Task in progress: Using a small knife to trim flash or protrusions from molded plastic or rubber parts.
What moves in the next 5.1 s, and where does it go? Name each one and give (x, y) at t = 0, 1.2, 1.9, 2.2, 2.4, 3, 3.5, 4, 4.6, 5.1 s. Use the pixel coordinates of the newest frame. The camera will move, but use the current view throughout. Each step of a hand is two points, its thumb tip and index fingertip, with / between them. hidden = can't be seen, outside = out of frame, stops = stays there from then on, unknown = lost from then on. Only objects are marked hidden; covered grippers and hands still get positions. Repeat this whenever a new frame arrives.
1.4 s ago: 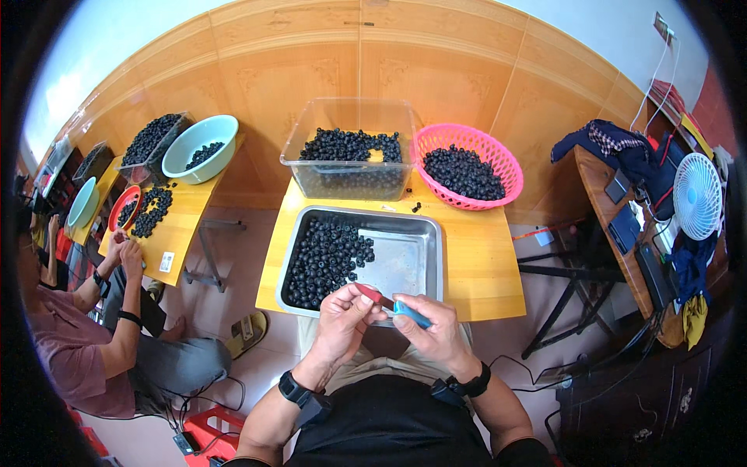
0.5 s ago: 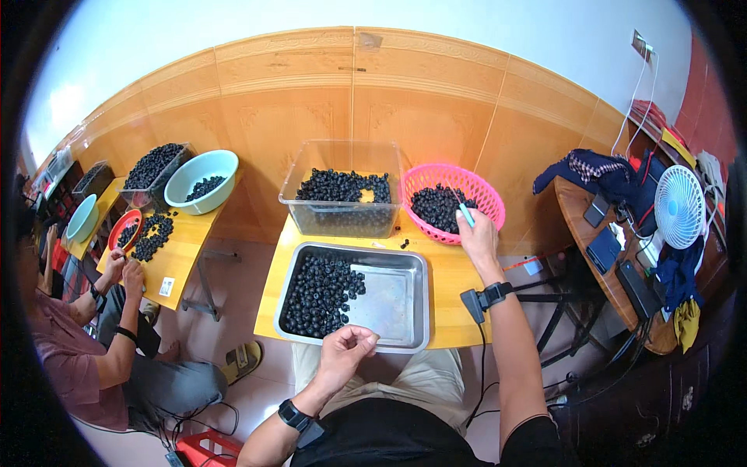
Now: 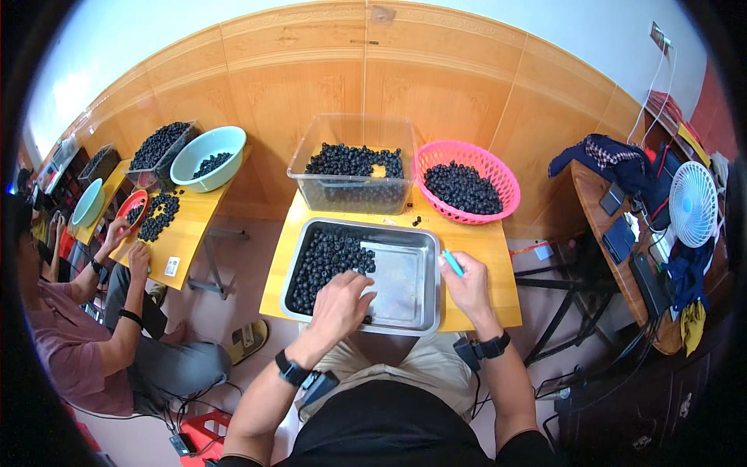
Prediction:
small knife with blue handle: (446, 253) (428, 306) (411, 312) (426, 306) (413, 318) (420, 315) (402, 330) (397, 333) (474, 210) (443, 276)
small black molded part: hidden (389, 287) (389, 297) (390, 305) (390, 303) (393, 320) hidden hidden hidden hidden
left hand: (371, 296)/(368, 286) (389, 293)/(388, 287) (381, 300)/(384, 297) (384, 309)/(387, 305) (381, 309)/(384, 301) (385, 320)/(386, 314) (389, 332)/(392, 325) (387, 334)/(388, 328) (362, 307)/(356, 301) (361, 283)/(365, 277)
right hand: (442, 260)/(445, 267) (424, 312)/(425, 310) (415, 320)/(417, 307) (428, 313)/(430, 300) (416, 327)/(417, 309) (418, 325)/(421, 309) (397, 338)/(392, 319) (391, 345)/(388, 333) (468, 217)/(477, 203) (439, 283)/(442, 275)

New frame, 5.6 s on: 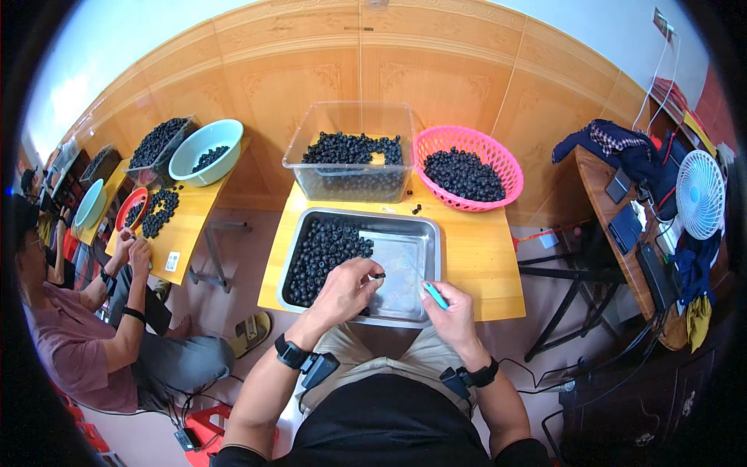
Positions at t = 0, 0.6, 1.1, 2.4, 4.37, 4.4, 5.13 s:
small knife with blue handle: (426, 285) (404, 291) (395, 298) (393, 302) (474, 198) (469, 207) (438, 272)
small black molded part: (381, 276) (383, 288) (378, 288) (376, 292) hidden hidden hidden
left hand: (378, 284)/(379, 275) (375, 286)/(379, 284) (367, 287)/(371, 285) (368, 293)/(373, 291) (355, 299)/(351, 290) (355, 299)/(350, 289) (351, 276)/(348, 273)
right hand: (422, 295)/(423, 286) (401, 301)/(401, 289) (391, 307)/(392, 296) (393, 312)/(397, 297) (467, 202)/(480, 189) (463, 209)/(475, 197) (433, 280)/(437, 272)

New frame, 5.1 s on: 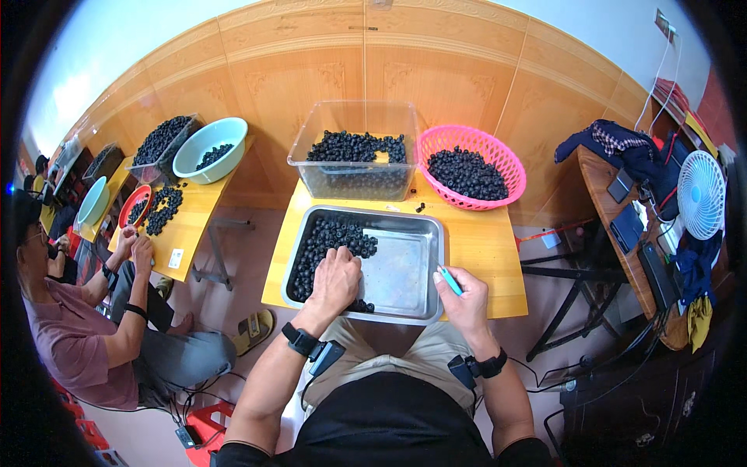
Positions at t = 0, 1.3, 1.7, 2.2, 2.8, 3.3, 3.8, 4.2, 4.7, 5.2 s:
small knife with blue handle: (442, 270) (400, 296) (399, 299) (403, 290) (394, 306) (403, 297) (390, 304) (396, 313) (415, 283) (478, 170)
small black molded part: hidden (373, 275) (374, 283) (370, 291) (373, 292) (374, 300) (385, 306) (388, 318) hidden hidden
left hand: (356, 273)/(353, 269) (364, 278)/(372, 273) (365, 284)/(372, 281) (359, 289)/(369, 288) (361, 293)/(370, 286) (363, 297)/(370, 293) (375, 305)/(380, 303) (380, 315)/(381, 313) (378, 313)/(378, 314) (370, 315)/(367, 319)
right hand: (438, 277)/(441, 270) (401, 305)/(404, 292) (399, 308)/(404, 293) (406, 297)/(407, 283) (394, 317)/(399, 295) (401, 308)/(407, 289) (386, 315)/(385, 298) (389, 324)/(386, 316) (410, 293)/(416, 278) (478, 177)/(481, 180)

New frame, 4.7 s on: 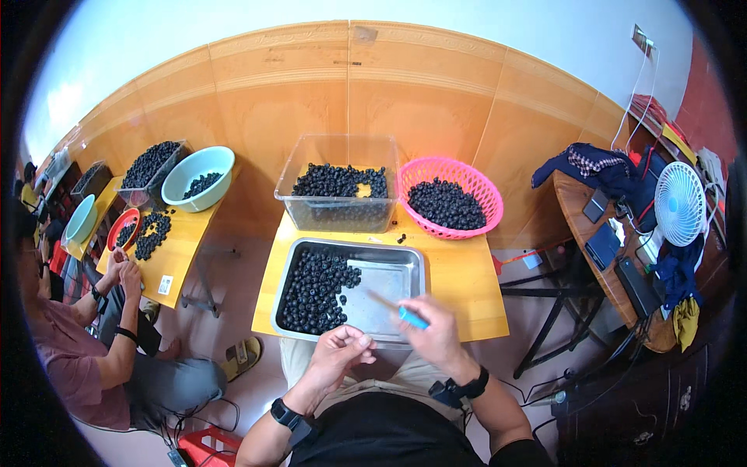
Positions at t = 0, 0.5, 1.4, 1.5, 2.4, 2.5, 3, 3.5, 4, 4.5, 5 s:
small knife with blue handle: (398, 311) (456, 201) (431, 205) (429, 202) (440, 193) (437, 202) (417, 196) (428, 184) (453, 179) (439, 180) (438, 185)
left hand: (364, 339)/(364, 340) (357, 341)/(354, 345) (348, 343)/(346, 346) (347, 344)/(345, 346) (344, 344)/(342, 345) (343, 343)/(340, 344) (342, 343)/(340, 345) (341, 344)/(339, 343) (340, 344)/(338, 343) (343, 345)/(339, 346) (341, 349)/(338, 351)
right hand: (394, 320)/(399, 305) (456, 207)/(459, 210) (434, 211)/(441, 216) (432, 208)/(436, 210) (446, 200)/(445, 197) (444, 208)/(446, 209) (422, 206)/(426, 212) (426, 196)/(424, 198) (455, 186)/(453, 188) (442, 189)/(440, 190) (444, 195)/(444, 199)

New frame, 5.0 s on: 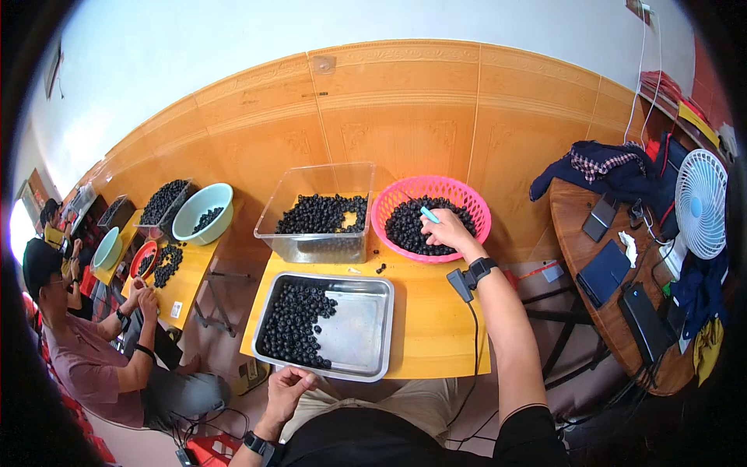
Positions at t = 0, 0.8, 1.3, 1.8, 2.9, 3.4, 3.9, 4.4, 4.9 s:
small knife with blue handle: (423, 210) (433, 214) (435, 256) (427, 326) (423, 337) (417, 339) (424, 336) (369, 335) (346, 339)
left hand: (312, 375)/(311, 377) (312, 376)/(309, 379) (317, 349)/(311, 342) (329, 339)/(329, 330) (338, 321)/(339, 310) (336, 320)/(341, 318) (336, 322)/(338, 316) (323, 318)/(327, 311) (317, 326)/(323, 321)
right hand: (429, 221)/(431, 224) (437, 222)/(437, 220) (433, 266)/(432, 259) (423, 333)/(424, 329) (421, 345)/(424, 338) (416, 345)/(419, 338) (417, 342)/(417, 336) (365, 342)/(369, 333) (344, 346)/(353, 335)

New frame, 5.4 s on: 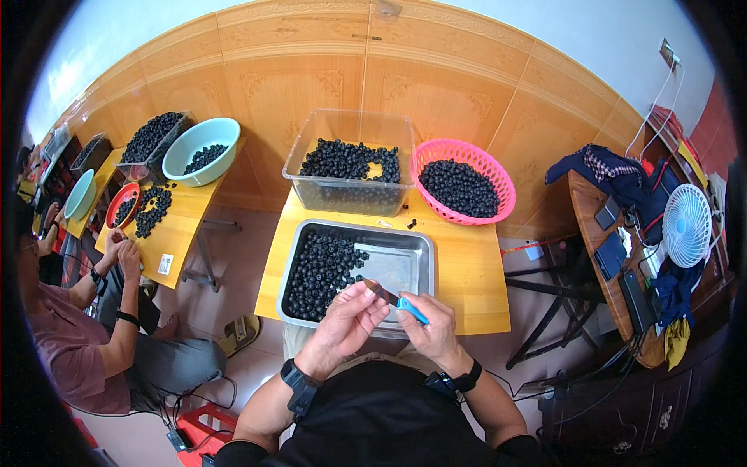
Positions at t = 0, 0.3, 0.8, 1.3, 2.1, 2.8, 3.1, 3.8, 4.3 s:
small knife with blue handle: (398, 302) (396, 307) (416, 296) (396, 315) (392, 314) (394, 307) (393, 309) (395, 316) (393, 323)
small black molded part: (376, 287) (378, 293) (375, 301) (377, 300) (372, 302) (369, 307) (368, 308) (385, 328) (389, 329)
left hand: (366, 293)/(374, 284) (368, 297)/(374, 288) (368, 302)/(375, 296) (364, 306)/(371, 295) (362, 308)/(365, 298) (359, 308)/(364, 302) (359, 308)/(364, 304) (378, 325)/(382, 321) (379, 326)/(384, 324)
right hand: (398, 311)/(404, 295) (397, 316)/(403, 299) (416, 305)/(416, 294) (396, 325)/(401, 305) (393, 322)/(398, 305) (394, 318)/(398, 302) (393, 320)/(397, 305) (386, 328)/(380, 318) (384, 335)/(387, 325)

